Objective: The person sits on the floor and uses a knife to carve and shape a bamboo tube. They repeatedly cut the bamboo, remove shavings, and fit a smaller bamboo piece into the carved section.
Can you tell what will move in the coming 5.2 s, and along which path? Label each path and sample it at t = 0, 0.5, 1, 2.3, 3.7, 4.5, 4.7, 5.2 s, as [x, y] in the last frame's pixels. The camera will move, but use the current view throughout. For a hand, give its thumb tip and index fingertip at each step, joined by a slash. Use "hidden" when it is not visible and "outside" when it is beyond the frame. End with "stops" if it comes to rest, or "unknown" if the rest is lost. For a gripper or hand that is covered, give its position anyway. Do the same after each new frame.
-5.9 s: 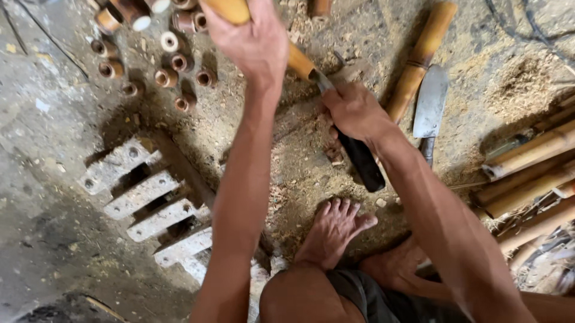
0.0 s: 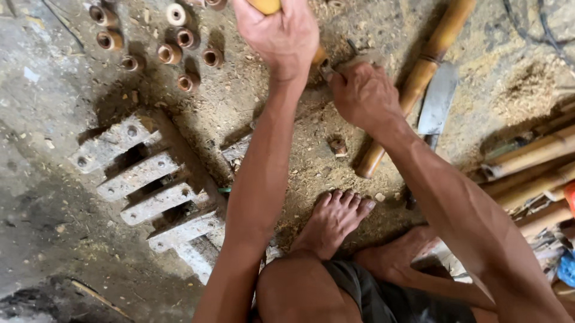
bamboo tube with carved holes: hidden [291, 26] [293, 28] [291, 25] [222, 61] [318, 131] [312, 126] [305, 118]
small black-handled carving knife: [373, 108] [386, 101] [403, 79] [410, 85] [401, 138] [467, 132] [486, 130] [486, 130]
right hand: [335, 74]/[340, 103] [341, 71]/[348, 98] [342, 77]/[361, 87] [346, 68]/[368, 91] [379, 95]/[364, 102] [457, 126]/[479, 111] [404, 137]/[414, 124] [334, 152]/[346, 141]

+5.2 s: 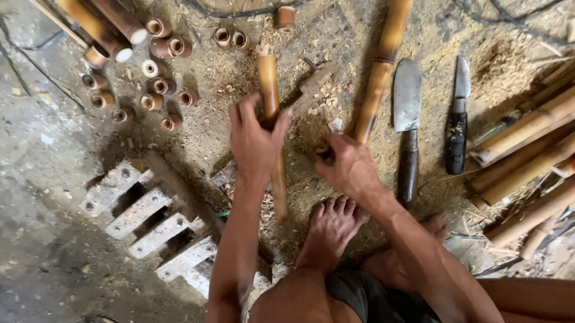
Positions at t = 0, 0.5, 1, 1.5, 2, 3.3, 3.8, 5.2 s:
bamboo tube with carved holes: [273, 137] [275, 154] [275, 167] [278, 180] [282, 180] [288, 170] [293, 170] [295, 187]
small black-handled carving knife: [458, 117] [458, 117] [458, 117] [458, 117] [458, 117] [455, 118] [371, 117] [348, 139]
small bamboo socket piece: [325, 155] [316, 97] [311, 103] [312, 110] [314, 112] [330, 92] stops
left hand: [291, 113]/[262, 98] [266, 96]/[271, 86] [260, 109]/[287, 109] [292, 124]/[297, 108] [307, 130]/[297, 100] [279, 121]/[297, 113] [289, 123]/[306, 114] [304, 159]/[308, 132]
right hand: [310, 163]/[321, 151] [309, 114]/[319, 88] [308, 119]/[314, 95] [313, 123]/[316, 101] [311, 129]/[321, 105] [448, 133]/[464, 127] [366, 118]/[361, 111] [317, 152]/[349, 154]

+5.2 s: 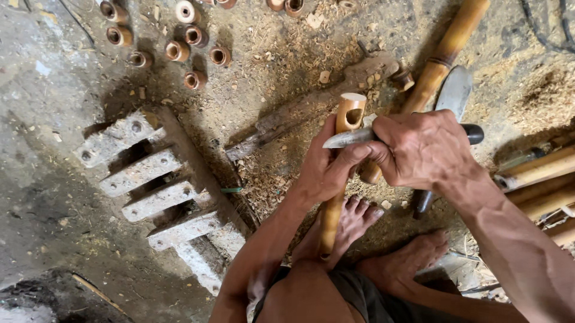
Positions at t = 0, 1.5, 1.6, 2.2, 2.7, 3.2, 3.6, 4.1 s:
small black-handled carving knife: [404, 136] [414, 140] [413, 140] [409, 142] [408, 145] [394, 149] [413, 150] [391, 150]
left hand: [363, 149]/[362, 121] [368, 152]/[357, 136] [368, 152]/[356, 138] [366, 154]/[353, 140] [361, 151]/[352, 141] [360, 147]/[352, 130] [360, 155]/[356, 142] [355, 147]/[359, 136]
right hand: [368, 144]/[400, 153] [377, 148]/[405, 155] [376, 147]/[402, 154] [374, 148]/[396, 153] [367, 144]/[393, 153] [364, 151]/[386, 160] [373, 150]/[402, 163] [356, 147]/[382, 155]

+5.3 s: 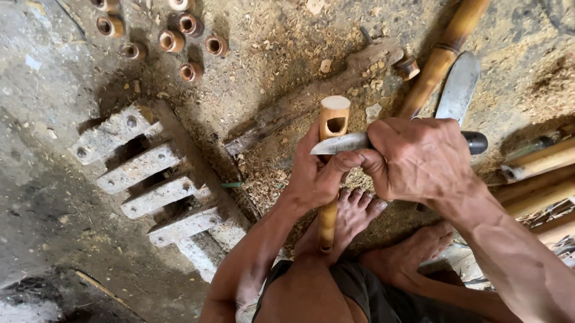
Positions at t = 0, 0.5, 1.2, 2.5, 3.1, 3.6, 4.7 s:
bamboo tube with carved holes: [330, 178] [330, 175] [323, 166] [301, 158] [313, 157] [298, 148] [295, 146]
small black-handled carving knife: [400, 143] [406, 139] [424, 130] [395, 83] [412, 167] [406, 165] [405, 147]
weathered wooden plank: [312, 97] [312, 97] [312, 97] [312, 97] [354, 98] stops
left hand: [355, 154]/[351, 138] [358, 145]/[354, 136] [329, 116]/[343, 126] [333, 121]/[318, 113] [363, 133]/[355, 101] [353, 117]/[333, 108] [360, 119]/[332, 113]
right hand: [361, 149]/[388, 156] [367, 138]/[392, 148] [393, 123]/[408, 143] [360, 89]/[366, 54] [388, 159]/[413, 157] [391, 153]/[382, 124] [384, 147]/[368, 116]

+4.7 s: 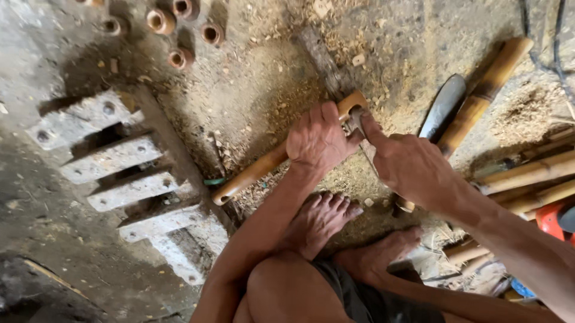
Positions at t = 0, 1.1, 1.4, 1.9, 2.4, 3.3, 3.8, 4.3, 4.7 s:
small black-handled carving knife: [400, 163] [402, 175] [406, 171] [400, 170] [399, 166] [410, 168] [388, 177] [381, 182] [374, 182]
left hand: [357, 129]/[331, 120] [355, 125]/[333, 118] [360, 126]/[333, 118] [359, 126]/[331, 117] [360, 126]/[333, 117] [357, 123]/[332, 115] [354, 119]/[330, 111] [346, 120]/[330, 109] [342, 118]/[330, 106]
right hand: [380, 161]/[366, 128] [368, 150]/[352, 125] [374, 150]/[360, 128] [366, 146]/[359, 124] [370, 156]/[368, 131] [368, 143]/[360, 137] [359, 144]/[350, 128] [359, 146]/[345, 150] [353, 142]/[346, 128]

